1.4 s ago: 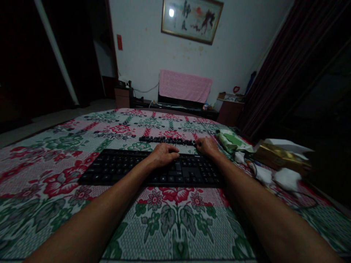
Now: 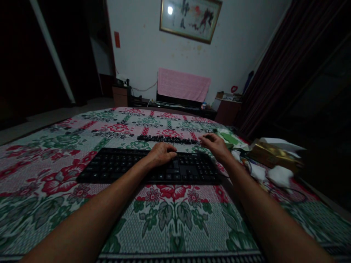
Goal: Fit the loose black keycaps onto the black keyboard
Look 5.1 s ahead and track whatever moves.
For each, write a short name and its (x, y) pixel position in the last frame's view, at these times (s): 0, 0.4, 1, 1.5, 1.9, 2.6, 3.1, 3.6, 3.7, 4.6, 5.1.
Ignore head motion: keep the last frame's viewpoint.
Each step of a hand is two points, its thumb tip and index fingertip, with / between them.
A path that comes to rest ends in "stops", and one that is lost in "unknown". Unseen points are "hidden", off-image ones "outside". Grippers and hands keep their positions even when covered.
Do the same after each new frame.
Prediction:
black-handled wire keycap puller: (205, 141) (212, 143) (205, 140) (207, 137) (207, 137) (205, 136) (209, 135) (214, 141) (213, 142) (195, 149) (193, 148)
black keycap: (195, 142) (204, 144) (197, 143) (198, 143) (198, 143) (197, 142) (196, 142) hidden hidden hidden hidden
right hand: (201, 138)/(202, 137) (213, 136)/(211, 139) (205, 137)/(203, 141) (204, 137)/(202, 141) (203, 137)/(202, 141) (202, 136)/(200, 141) (206, 135)/(203, 138) (212, 138)/(213, 137) (211, 138)/(212, 137) (192, 149)/(191, 147) (189, 150)/(187, 149)

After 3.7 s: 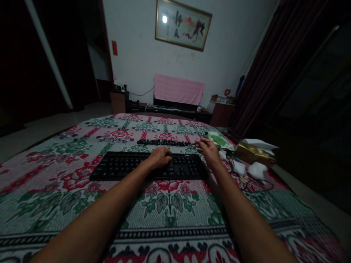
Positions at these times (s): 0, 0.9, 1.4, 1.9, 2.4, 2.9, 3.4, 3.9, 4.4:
black-handled wire keycap puller: (201, 143) (187, 150) (184, 149) (182, 152) (187, 148) (182, 148) (183, 151) (185, 149) (183, 152)
black keycap: hidden hidden hidden hidden (181, 155) (174, 152) (174, 156) (174, 153) (178, 151)
left hand: (170, 157)/(172, 155) (170, 160)/(171, 157) (170, 160)/(171, 158) (170, 160)/(171, 157) (170, 160)/(171, 158) (173, 156)/(173, 150) (174, 159)/(173, 160) (173, 158)/(174, 152) (173, 159)/(178, 150)
right hand: (199, 141)/(200, 139) (183, 150)/(183, 149) (181, 151)/(180, 150) (179, 151)/(180, 150) (183, 147)/(182, 151) (178, 146)/(177, 149) (180, 149)/(177, 154) (183, 148)/(181, 148) (175, 156)/(177, 157)

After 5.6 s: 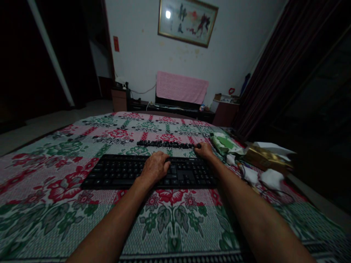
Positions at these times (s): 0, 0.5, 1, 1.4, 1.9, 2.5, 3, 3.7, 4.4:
black-handled wire keycap puller: (198, 146) (198, 145) (212, 145) (202, 151) (197, 154) (190, 153) stops
right hand: (196, 148)/(195, 148) (195, 148)/(194, 146) (215, 139)/(209, 142) (197, 148)/(197, 152) (192, 156)/(190, 156) (187, 159)/(184, 159) (187, 158)/(185, 158) (190, 150)/(188, 150) (188, 151)/(187, 154)

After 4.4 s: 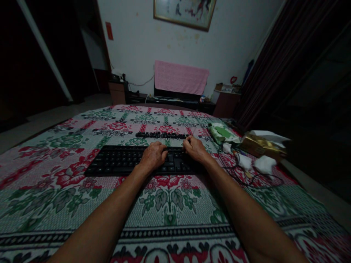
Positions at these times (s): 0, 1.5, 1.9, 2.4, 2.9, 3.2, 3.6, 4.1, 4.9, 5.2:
black-handled wire keycap puller: (188, 140) (191, 141) (192, 140) (186, 139) (182, 141) (191, 142) (189, 141) (181, 144) stops
black keycap: hidden hidden hidden hidden hidden (185, 149) (181, 148) (173, 149) (172, 149) (174, 146)
left hand: (166, 151)/(166, 149) (166, 151)/(166, 150) (171, 154)/(167, 149) (177, 173)/(171, 150) (178, 173)/(171, 150) (178, 174)/(171, 151) (177, 158)/(172, 145) (175, 152)/(176, 148) (174, 152)/(170, 152) (172, 149)/(172, 145)
right hand: (185, 141)/(184, 144) (188, 138)/(185, 145) (187, 138)/(185, 145) (182, 140)/(184, 141) (179, 141)/(181, 141) (190, 137)/(188, 144) (187, 134)/(185, 142) (182, 135)/(178, 143) (184, 134)/(182, 139) (179, 141)/(178, 142)

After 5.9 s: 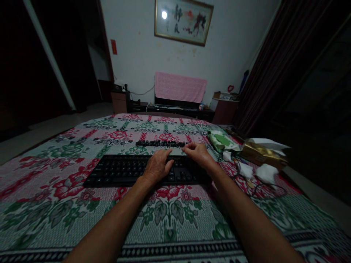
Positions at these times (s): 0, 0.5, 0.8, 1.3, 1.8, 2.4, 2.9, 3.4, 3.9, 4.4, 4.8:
black-handled wire keycap puller: (190, 148) (201, 143) (200, 143) (200, 143) (208, 144) (200, 150) (197, 151) (196, 151) (194, 150) stops
black keycap: (183, 150) (196, 146) (194, 145) (194, 146) (194, 146) hidden hidden hidden hidden hidden hidden
left hand: (171, 161)/(172, 152) (170, 162)/(171, 158) stops
right hand: (183, 149)/(184, 150) (197, 145)/(196, 145) (196, 146)/(195, 145) (197, 145)/(196, 142) (211, 137)/(205, 140) (197, 146)/(195, 148) (198, 146)/(197, 143) (196, 146)/(195, 144) (194, 144)/(193, 145) (193, 146)/(190, 147) (194, 146)/(191, 147)

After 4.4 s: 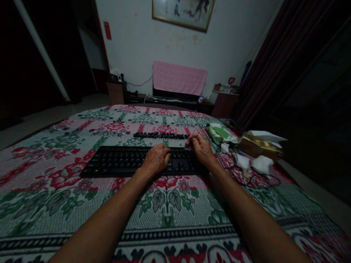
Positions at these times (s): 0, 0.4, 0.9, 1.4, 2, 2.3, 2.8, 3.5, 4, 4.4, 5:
black-handled wire keycap puller: (191, 142) (191, 142) (192, 142) (188, 143) (190, 142) (192, 142) (194, 140) (185, 146) (184, 145) (190, 142) (201, 136)
black keycap: hidden hidden hidden hidden hidden hidden (186, 148) (176, 149) (174, 150) (181, 146) (196, 139)
left hand: (169, 154)/(170, 153) (169, 154)/(170, 152) (169, 154)/(170, 152) (169, 154)/(170, 153) (169, 154)/(170, 153) (169, 154)/(170, 153) (170, 153)/(171, 150) (175, 152)/(174, 150) (174, 153)/(175, 151) (172, 154)/(174, 145) (170, 154)/(171, 150)
right hand: (192, 138)/(189, 139) (193, 138)/(190, 139) (194, 136)/(192, 137) (188, 140)/(185, 141) (187, 144)/(187, 141) (189, 146)/(190, 145) (190, 139)/(189, 143) (180, 144)/(178, 148) (176, 150)/(177, 154) (183, 144)/(183, 147) (198, 137)/(199, 138)

